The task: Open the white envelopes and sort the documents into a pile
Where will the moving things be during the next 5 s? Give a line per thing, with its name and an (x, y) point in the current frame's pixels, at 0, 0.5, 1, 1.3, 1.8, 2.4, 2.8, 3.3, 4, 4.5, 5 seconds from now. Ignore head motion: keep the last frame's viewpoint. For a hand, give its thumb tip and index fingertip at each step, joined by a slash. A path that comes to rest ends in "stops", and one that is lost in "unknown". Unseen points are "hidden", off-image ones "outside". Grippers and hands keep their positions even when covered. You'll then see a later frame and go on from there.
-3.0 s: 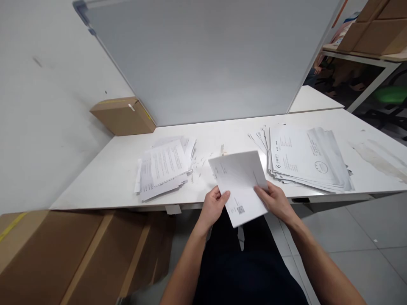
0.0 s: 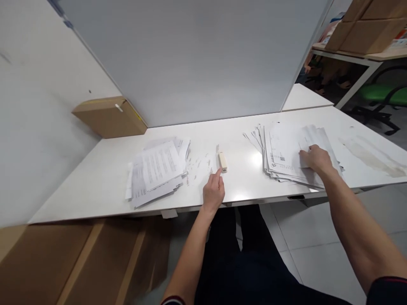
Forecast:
white sheet with paragraphs of text: (162, 164) (162, 164) (162, 164) (160, 160) (171, 169) (221, 198) (233, 195) hidden hidden hidden hidden
white document with logo and title: hidden hidden hidden hidden (152, 165) (159, 160) (203, 178) (229, 199) (223, 173) (218, 171) (229, 178)
left hand: (221, 179)/(222, 168) (178, 176)/(173, 170) (178, 175)/(174, 168) (176, 172)/(174, 168) (177, 184)/(179, 181) (184, 170)/(181, 169) (215, 206)/(220, 201) (200, 202)/(193, 195) (203, 172)/(202, 167) (196, 171)/(196, 169) (209, 184)/(211, 179)
right hand: (301, 151)/(308, 151) (255, 174)/(252, 167) (237, 191)/(233, 186) (237, 192)/(232, 187) (229, 185)/(224, 184) (232, 201)/(225, 198) (236, 195)/(226, 196) (244, 203)/(238, 196) (237, 180)/(231, 174) (236, 179)/(232, 175) (260, 169)/(260, 176)

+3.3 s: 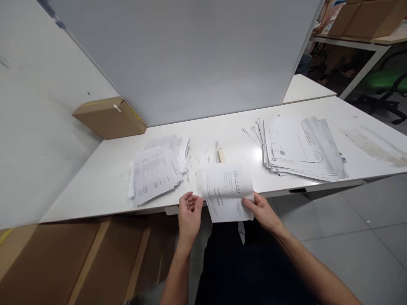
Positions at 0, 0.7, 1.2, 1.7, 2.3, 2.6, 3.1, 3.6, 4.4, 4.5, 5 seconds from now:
white document with logo and title: (228, 193) (220, 168) (216, 166) (227, 172) (226, 172) (230, 178) (254, 199) (252, 187) (255, 182) (268, 168) (290, 140)
left hand: (200, 197)/(193, 191) (200, 168)/(200, 163) (193, 167)/(194, 165) (208, 179)/(210, 174) (210, 179)/(212, 179) (208, 179)/(212, 180) (217, 171)/(218, 167) (217, 170)/(222, 159) (215, 173)/(220, 158) (216, 172)/(219, 158) (215, 170)/(216, 159)
right hand: (244, 197)/(237, 191) (235, 175)/(230, 169) (235, 174)/(231, 170) (258, 163)/(258, 169) (257, 164)/(258, 170) (250, 171)/(257, 176) (264, 200)/(261, 201) (261, 189)/(257, 190) (266, 183)/(263, 183) (280, 173)/(277, 173) (298, 143)/(303, 140)

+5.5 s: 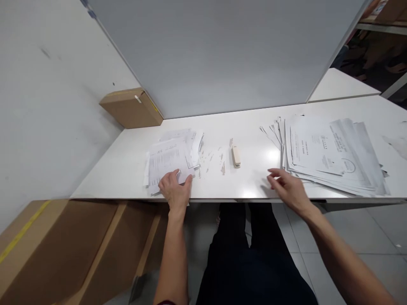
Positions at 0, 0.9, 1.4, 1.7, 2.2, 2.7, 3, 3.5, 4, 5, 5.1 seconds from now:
white document with printed form: (169, 163) (179, 164) (242, 195) (242, 206) (245, 198) (243, 167) (241, 167) (239, 173) (240, 173) (234, 166) (236, 167)
left hand: (188, 176)/(179, 171) (188, 179)/(191, 178) (211, 198)/(211, 193) (216, 189)/(225, 185) (227, 197)/(231, 194) (226, 172)/(221, 165) (217, 166)/(213, 164) (225, 178)/(227, 174) (221, 177)/(220, 174) stops
right hand: (268, 178)/(266, 172) (247, 185)/(244, 184) (252, 193)/(246, 188) (254, 204)/(247, 198) (259, 203)/(250, 196) (258, 172)/(252, 163) (253, 173)/(247, 167) (264, 167)/(261, 170) (262, 175)/(256, 170) (253, 170)/(248, 167) (254, 169)/(249, 166)

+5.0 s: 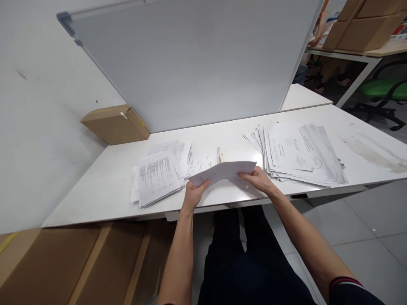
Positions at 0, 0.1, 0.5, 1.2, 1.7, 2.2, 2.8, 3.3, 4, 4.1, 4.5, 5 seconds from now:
white document with printed form: (223, 172) (224, 173) (223, 174) (233, 181) (258, 204) (255, 194) (253, 191) (284, 171) (290, 151) stops
left hand: (209, 182)/(210, 180) (209, 182)/(210, 179) (207, 179)/(206, 177) (220, 187)/(221, 181) (230, 193)/(232, 189) (220, 175)/(223, 165) (216, 178)/(225, 167) (216, 175)/(218, 163) (218, 177)/(220, 168) (216, 181)/(218, 174) (180, 185)/(166, 180) (168, 184)/(167, 183)
right hand: (240, 174)/(235, 171) (240, 173)/(235, 171) (240, 175)/(238, 176) (257, 190)/(251, 188) (266, 187)/(269, 193) (262, 180)/(265, 185) (259, 177)/(260, 181) (293, 161)/(293, 165) (293, 143)/(296, 140) (273, 157)/(272, 153) (232, 189)/(229, 190) (233, 190)/(230, 192)

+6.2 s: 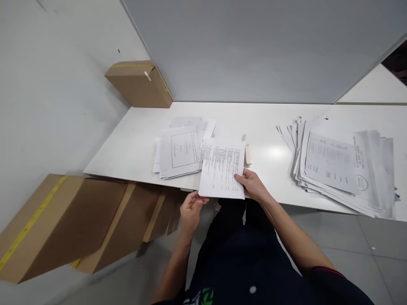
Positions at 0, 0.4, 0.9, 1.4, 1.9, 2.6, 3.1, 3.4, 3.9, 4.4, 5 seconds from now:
white document with dense table: (223, 169) (233, 168) (252, 181) (265, 183) (264, 183) (268, 171) (256, 171) (260, 181) (247, 171) (253, 173) (248, 172)
left hand: (200, 199)/(201, 193) (212, 191)/(206, 182) (233, 187)/(234, 180) (244, 197)/(244, 170) (244, 190)/(239, 173) (247, 181)/(249, 172) (237, 174)/(236, 171) (234, 183)/(238, 179) (229, 180)/(227, 174) (223, 176)/(220, 174) (225, 176)/(225, 170)
right hand: (234, 176)/(232, 173) (245, 177)/(240, 172) (267, 187)/(260, 177) (271, 189)/(264, 181) (272, 192)/(262, 185) (279, 181)/(277, 168) (277, 180)/(270, 176) (293, 178)/(287, 184) (275, 179)/(270, 169) (276, 177)/(272, 175) (274, 178)/(270, 176)

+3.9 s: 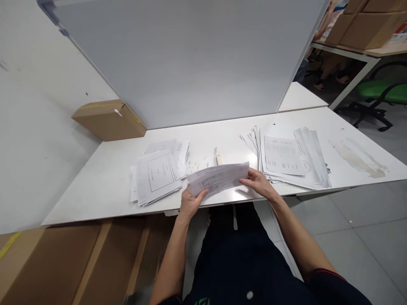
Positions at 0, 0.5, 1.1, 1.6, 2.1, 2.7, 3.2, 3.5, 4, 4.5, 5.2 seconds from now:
white document with dense table: (219, 178) (223, 177) (221, 179) (225, 177) (238, 199) (248, 194) (245, 189) (245, 188) (284, 151) (276, 153) (276, 153)
left hand: (206, 190)/(204, 185) (199, 187)/(196, 186) (203, 187)/(203, 182) (199, 183)/(201, 181) (211, 186)/(211, 190) (214, 176)/(217, 166) (212, 180)/(220, 169) (213, 180)/(220, 168) (214, 178)/(217, 166) (215, 179)/(217, 169) (164, 184)/(167, 188)
right hand: (241, 179)/(237, 171) (243, 177)/(241, 176) (242, 178)/(240, 178) (248, 179)/(245, 173) (247, 192)/(250, 199) (258, 190)/(254, 193) (254, 186)/(252, 189) (255, 186)/(253, 189) (296, 153)/(297, 158) (273, 157)/(279, 152) (225, 190)/(223, 191)

